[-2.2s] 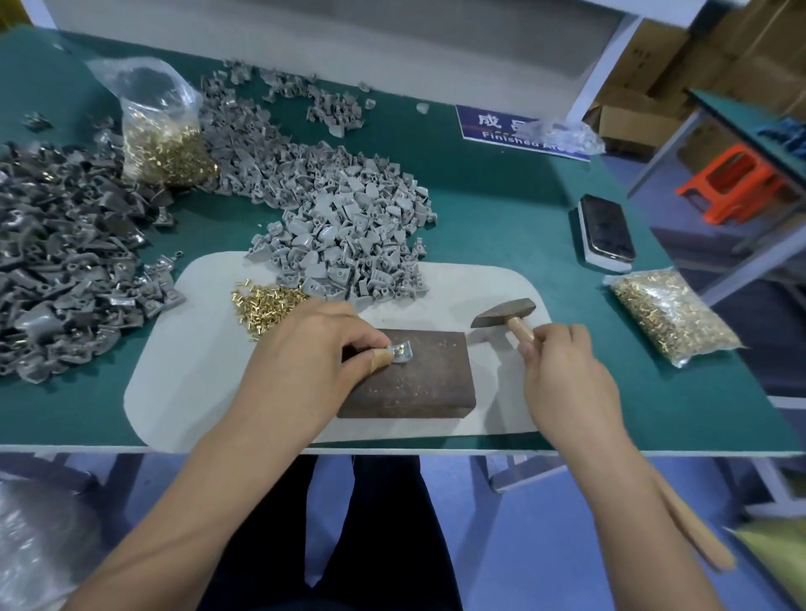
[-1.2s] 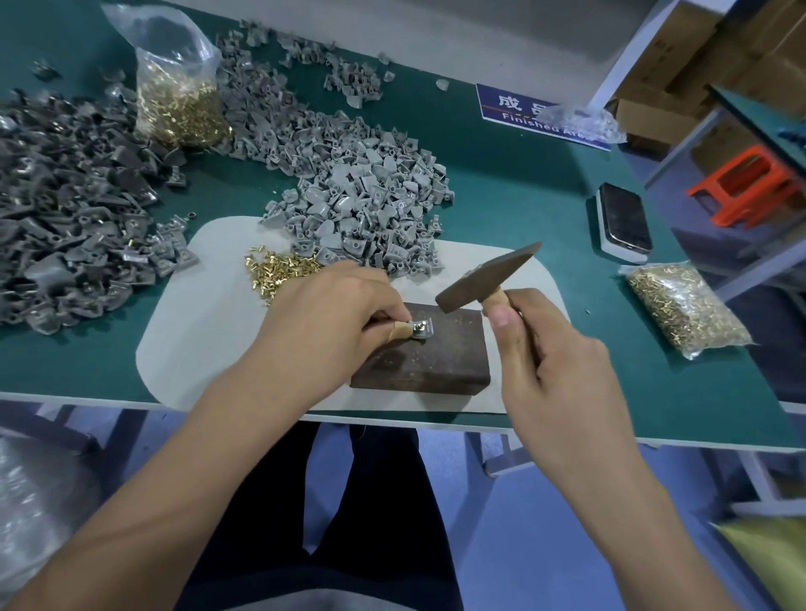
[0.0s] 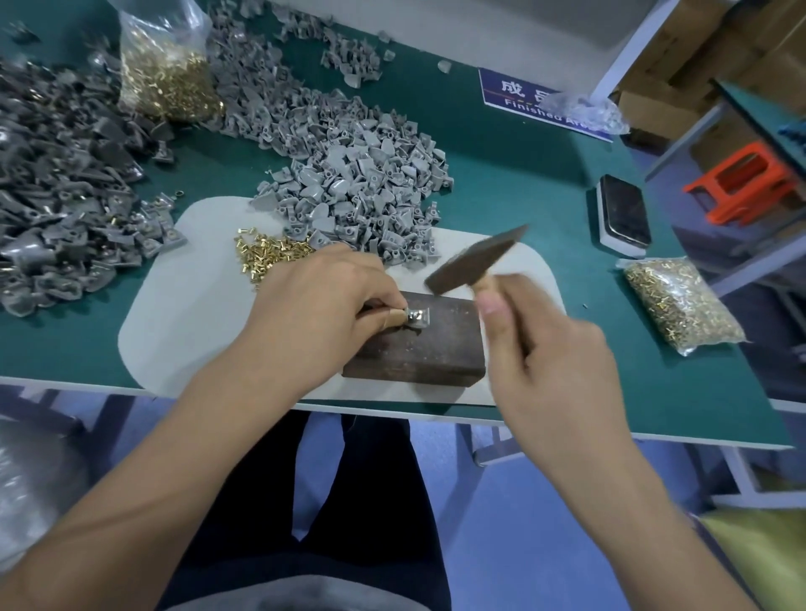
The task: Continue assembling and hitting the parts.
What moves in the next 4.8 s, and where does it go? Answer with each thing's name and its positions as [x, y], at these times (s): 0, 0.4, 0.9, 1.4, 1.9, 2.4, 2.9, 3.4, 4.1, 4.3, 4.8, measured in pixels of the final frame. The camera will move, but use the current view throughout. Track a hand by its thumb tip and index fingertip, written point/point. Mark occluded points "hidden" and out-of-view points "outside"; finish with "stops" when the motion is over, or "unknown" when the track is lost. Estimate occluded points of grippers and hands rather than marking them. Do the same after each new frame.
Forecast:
wooden-handled hammer: [482, 277] [477, 290] [460, 303] [540, 280] [512, 311] stops
small grey plastic part: [418, 319] [419, 316] [412, 318] [414, 320] [414, 311] [140, 293] [70, 293] hidden hidden hidden hidden
small grey plastic part: hidden hidden hidden hidden hidden hidden hidden hidden [314, 227] [250, 230] [224, 250]
left hand: [406, 313]/[402, 306] [411, 311]/[404, 304] [407, 309]/[405, 303] [406, 308]/[402, 306] [400, 305]/[402, 301] [127, 308]/[133, 290] [62, 323]/[63, 295] [289, 280]/[292, 280] [315, 234]/[314, 224] [255, 232]/[243, 227] [238, 264]/[235, 235]
right hand: [490, 289]/[484, 304] [488, 300]/[486, 307] [473, 311]/[466, 307] [546, 302]/[528, 279] [479, 281]/[470, 269] [154, 292]/[139, 290] [79, 277]/[75, 274] [392, 220]/[392, 230] [385, 234]/[389, 259] [337, 257]/[341, 261] [304, 278]/[311, 272]

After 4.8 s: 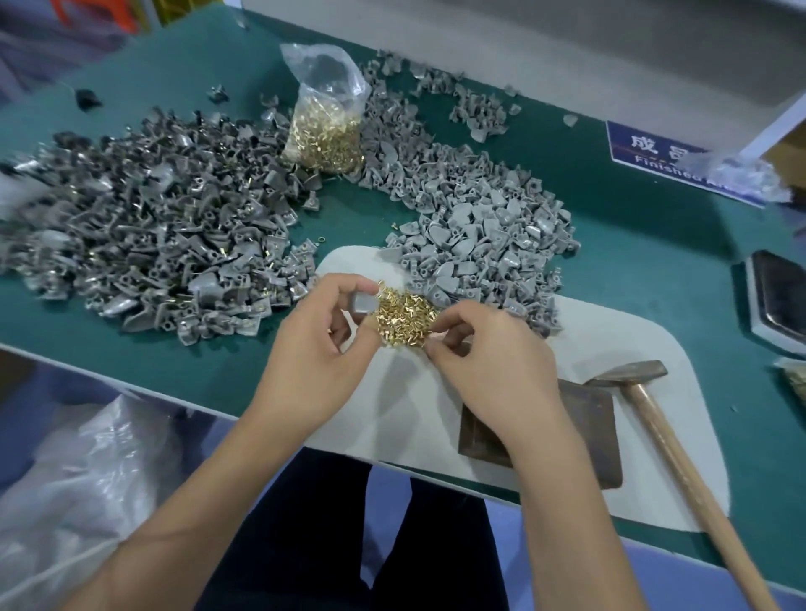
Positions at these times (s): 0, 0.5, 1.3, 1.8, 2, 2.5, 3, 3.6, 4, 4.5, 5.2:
brown metal anvil block: [554, 431] [554, 431] [554, 431] [554, 431] [554, 431] [554, 431] [554, 431] [554, 431] [538, 432] [539, 397] [566, 412]
small grey plastic part: [365, 309] [389, 315] [472, 362] [532, 396] [533, 392] [546, 411] [528, 408] [526, 401] [522, 387] [516, 344] [513, 340]
left hand: [373, 321]/[377, 296] [383, 317]/[395, 312] [481, 354]/[486, 348] [519, 364]/[531, 357] [566, 416]/[534, 380] [531, 413]/[546, 401] [522, 412]/[536, 396] [523, 403]/[531, 397] [512, 398]/[514, 385] [504, 347]/[510, 340] [511, 346]/[512, 341]
right hand: [427, 338]/[434, 333] [429, 334]/[429, 337] [566, 331]/[559, 316] [594, 374]/[593, 363] [593, 379]/[589, 369] [587, 384]/[588, 386] [538, 421]/[534, 417] [540, 407]/[532, 406] [538, 395]/[531, 393] [532, 342]/[521, 341] [524, 336]/[520, 342]

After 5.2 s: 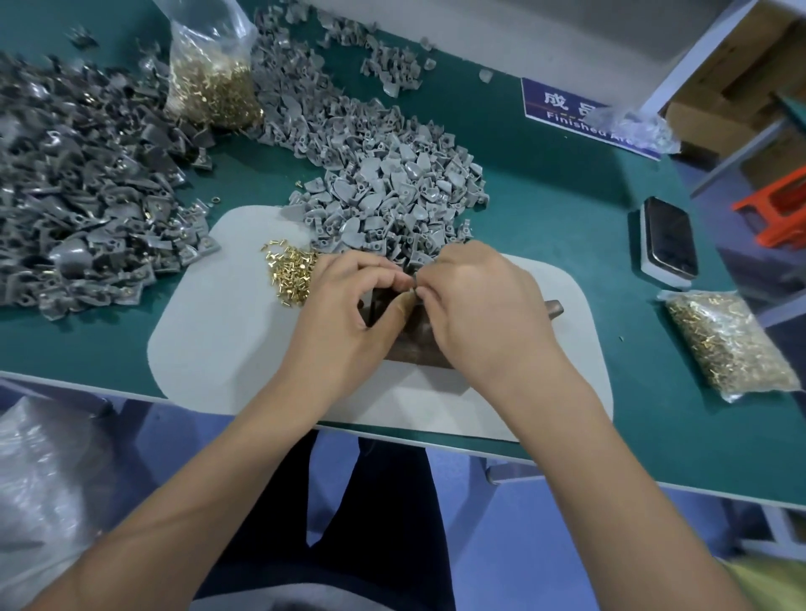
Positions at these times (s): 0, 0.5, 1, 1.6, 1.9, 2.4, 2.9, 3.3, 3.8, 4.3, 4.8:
wooden-handled hammer: [553, 309] [553, 309] [553, 309] [553, 309] [553, 309] [541, 341] [551, 285] [497, 286] [522, 260] [514, 266] [539, 307]
small grey plastic part: [413, 289] [416, 291] [420, 291] [420, 299] [420, 300] [431, 304] stops
left hand: [411, 294]/[411, 289] [409, 293]/[411, 286] [418, 295]/[414, 287] [412, 291]/[418, 283] [411, 295]/[416, 284] [423, 291]/[420, 288] [430, 290]/[424, 286] stops
right hand: [421, 282]/[420, 290] [429, 287]/[422, 298] [431, 288]/[427, 291] [432, 288]/[422, 292] [432, 284]/[423, 291] [551, 373]/[572, 358] [550, 321]/[543, 302] [502, 305]/[485, 277] [525, 291]/[513, 258] [520, 293]/[520, 254] [547, 334]/[545, 299]

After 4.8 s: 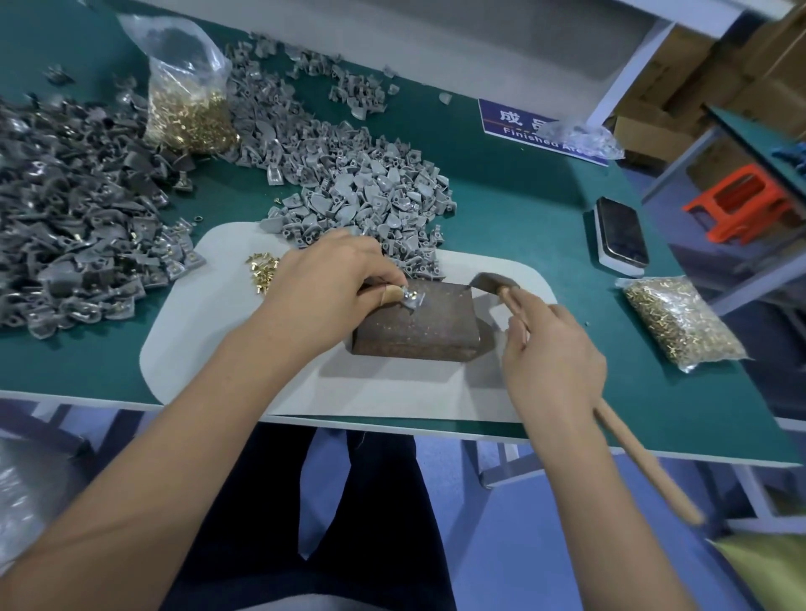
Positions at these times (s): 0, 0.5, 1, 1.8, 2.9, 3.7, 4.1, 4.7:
small grey plastic part: [413, 299] [416, 297] [179, 273] hidden hidden hidden hidden hidden
left hand: [406, 287]/[407, 281] [407, 289]/[409, 282] [166, 287]/[167, 278] [119, 281]/[106, 263] [250, 248]/[246, 251] [365, 231]/[380, 246] [350, 254]/[367, 240] [346, 289]/[382, 271]
right hand: [518, 321]/[513, 289] [479, 289]/[475, 274] [199, 280]/[181, 269] [291, 223]/[266, 217] [376, 254]/[351, 249] [380, 240]/[384, 225] [413, 226]/[408, 224] [412, 224]/[408, 226]

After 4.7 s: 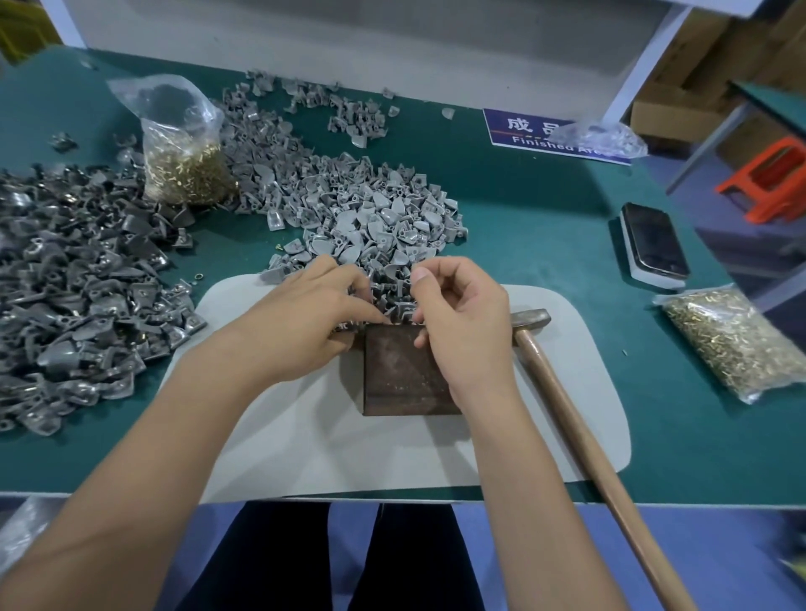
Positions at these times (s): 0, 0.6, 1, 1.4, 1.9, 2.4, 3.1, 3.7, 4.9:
small grey plastic part: hidden hidden [361, 293] [388, 311] [365, 306] [363, 307] [394, 329] [385, 324] [390, 331]
left hand: [355, 339]/[392, 316] [359, 327]/[382, 312] [367, 298]/[365, 278] [366, 322]/[391, 290] [353, 311]/[362, 301] [366, 318]/[371, 280] [388, 335]/[388, 319] [376, 338]/[389, 324] [382, 333]/[386, 327]
right hand: [418, 271]/[414, 274] [417, 272]/[411, 275] [414, 277]/[411, 276] [414, 278]/[407, 277] [414, 276]/[407, 276] [413, 275]/[404, 279] [414, 274]/[405, 277] [398, 304]/[392, 311] [401, 322]/[391, 324]

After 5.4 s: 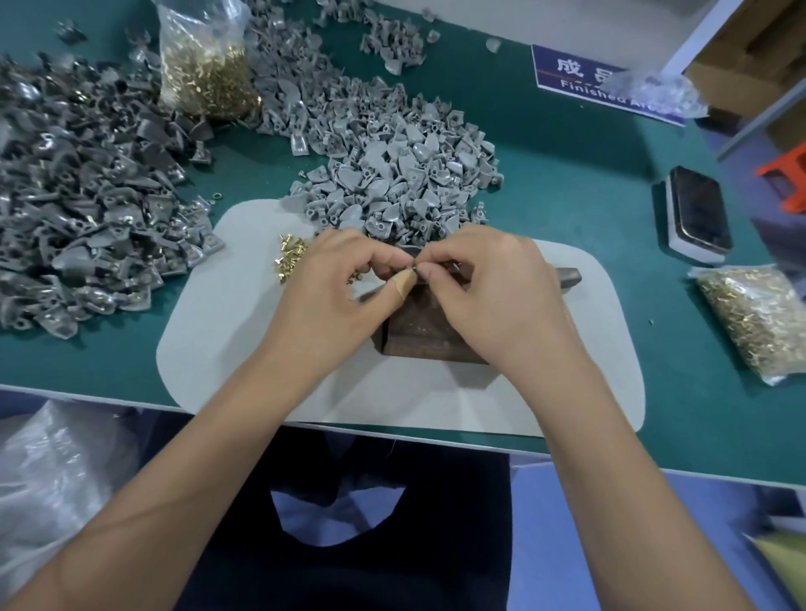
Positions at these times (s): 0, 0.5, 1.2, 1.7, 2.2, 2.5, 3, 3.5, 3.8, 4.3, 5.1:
wooden-handled hammer: [568, 278] [568, 278] [596, 252] [512, 246] [487, 275] [506, 269] [561, 251] [575, 307] stops
small grey plastic part: [417, 271] [416, 273] [431, 290] [435, 294] [434, 297] [436, 295] [438, 298] [431, 286] [300, 285] [140, 312] hidden
left hand: [410, 273]/[411, 267] [411, 275]/[412, 268] [419, 285]/[420, 280] [425, 288]/[421, 286] [421, 287]/[418, 288] [424, 289]/[421, 284] [427, 291]/[424, 287] [414, 284]/[414, 284] [291, 295]/[290, 283] [73, 352]/[84, 340] [310, 301]/[297, 278]
right hand: [425, 260]/[415, 265] [432, 267]/[418, 269] [601, 275]/[583, 293] [529, 255]/[509, 271] [511, 280]/[493, 283] [523, 285]/[502, 284] [570, 274]/[557, 252] [519, 282]/[516, 258] [318, 282]/[313, 277] [149, 299]/[147, 302] [384, 315]/[381, 299]

